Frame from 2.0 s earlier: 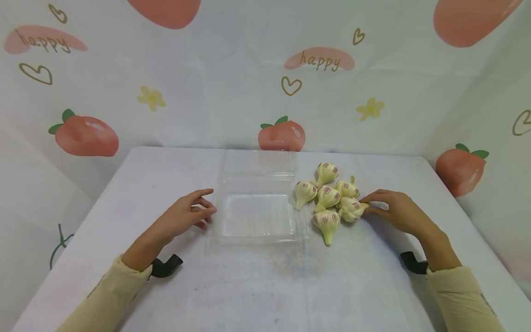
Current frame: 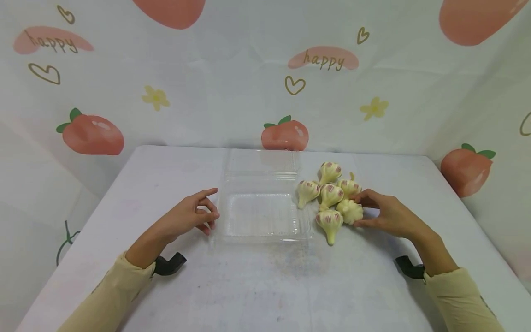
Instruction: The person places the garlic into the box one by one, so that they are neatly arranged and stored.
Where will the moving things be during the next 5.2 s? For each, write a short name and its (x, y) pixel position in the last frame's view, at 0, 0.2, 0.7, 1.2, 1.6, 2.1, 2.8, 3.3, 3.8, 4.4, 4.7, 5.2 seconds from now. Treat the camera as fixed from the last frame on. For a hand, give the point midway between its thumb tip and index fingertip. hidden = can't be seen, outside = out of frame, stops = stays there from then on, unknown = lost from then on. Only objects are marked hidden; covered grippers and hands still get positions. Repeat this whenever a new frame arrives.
white garlic bulb with purple streaks: (350, 212) (349, 212) (350, 211) (353, 199) (357, 189) (352, 182) (333, 166) (314, 164) (285, 161) (267, 171) (260, 178) (258, 184)
right hand: (354, 216) (353, 218) (353, 217) (358, 204) (361, 193) (355, 186) (336, 170) (317, 166) (286, 163) (267, 174) (259, 179) (258, 186)

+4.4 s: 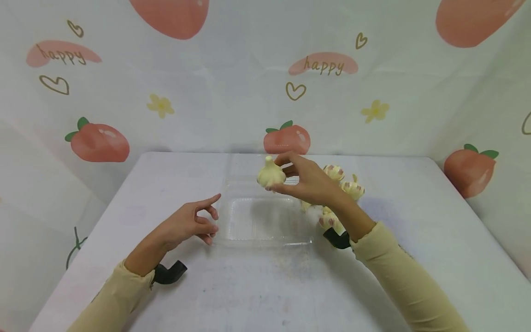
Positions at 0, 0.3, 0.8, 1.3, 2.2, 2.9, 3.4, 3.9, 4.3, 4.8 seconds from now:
white garlic bulb with purple streaks: (270, 175) (263, 182) (262, 188) (252, 192) (244, 196) (241, 201) stops
right hand: (271, 178) (263, 183) (261, 190) (249, 195) (243, 199) (238, 204) (239, 205) (242, 202) (243, 201) (254, 196)

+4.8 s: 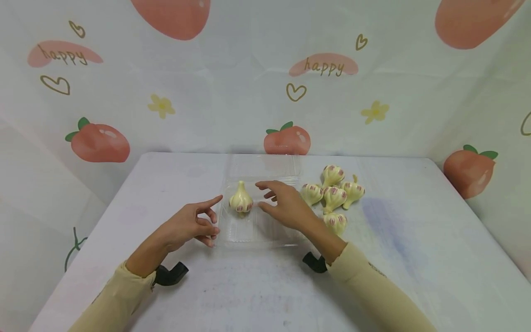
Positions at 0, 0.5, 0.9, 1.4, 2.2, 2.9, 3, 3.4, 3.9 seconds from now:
right hand: (255, 197) (286, 191) (315, 187) (340, 181) (351, 186) (346, 193) (346, 192) (357, 185) (361, 200)

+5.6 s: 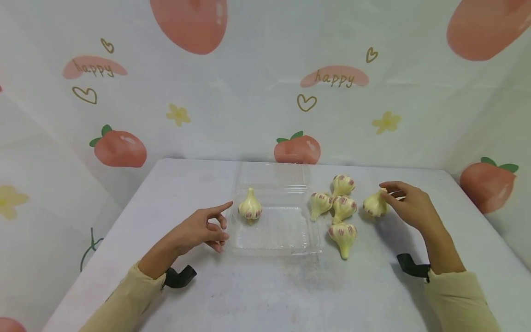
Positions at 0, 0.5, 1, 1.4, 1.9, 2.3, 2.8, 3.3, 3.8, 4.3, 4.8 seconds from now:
white garlic bulb with purple streaks: (375, 205) (368, 206) (366, 205) (366, 206) (367, 204) (370, 197) (370, 193) (372, 190) (374, 188) (369, 186) (360, 183)
right hand: (380, 190) (368, 202) (367, 208) (368, 208) (371, 207) (374, 201) (375, 197) (376, 194) (379, 193) (376, 191) (365, 188)

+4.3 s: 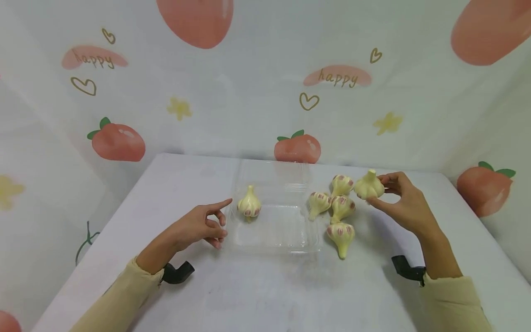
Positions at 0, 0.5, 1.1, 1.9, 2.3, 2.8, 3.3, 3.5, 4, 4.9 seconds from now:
white garlic bulb with purple streaks: (369, 186) (360, 183) (352, 184) (338, 185) (333, 183) (321, 184) (310, 186) (307, 186) (300, 187) (282, 196)
right hand: (376, 192) (364, 189) (358, 191) (342, 189) (337, 187) (324, 189) (314, 190) (311, 190) (303, 191) (284, 201)

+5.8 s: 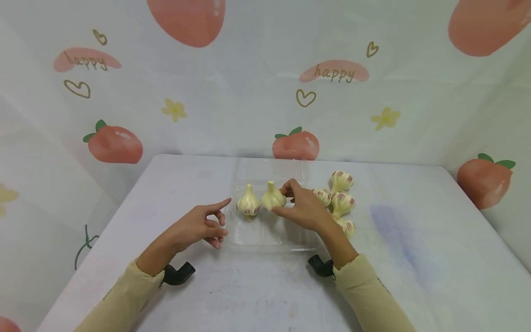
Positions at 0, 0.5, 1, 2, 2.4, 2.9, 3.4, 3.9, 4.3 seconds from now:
right hand: (275, 204) (273, 205) (273, 209) (273, 206) (273, 206) (284, 200) (316, 203) (330, 226) (344, 227)

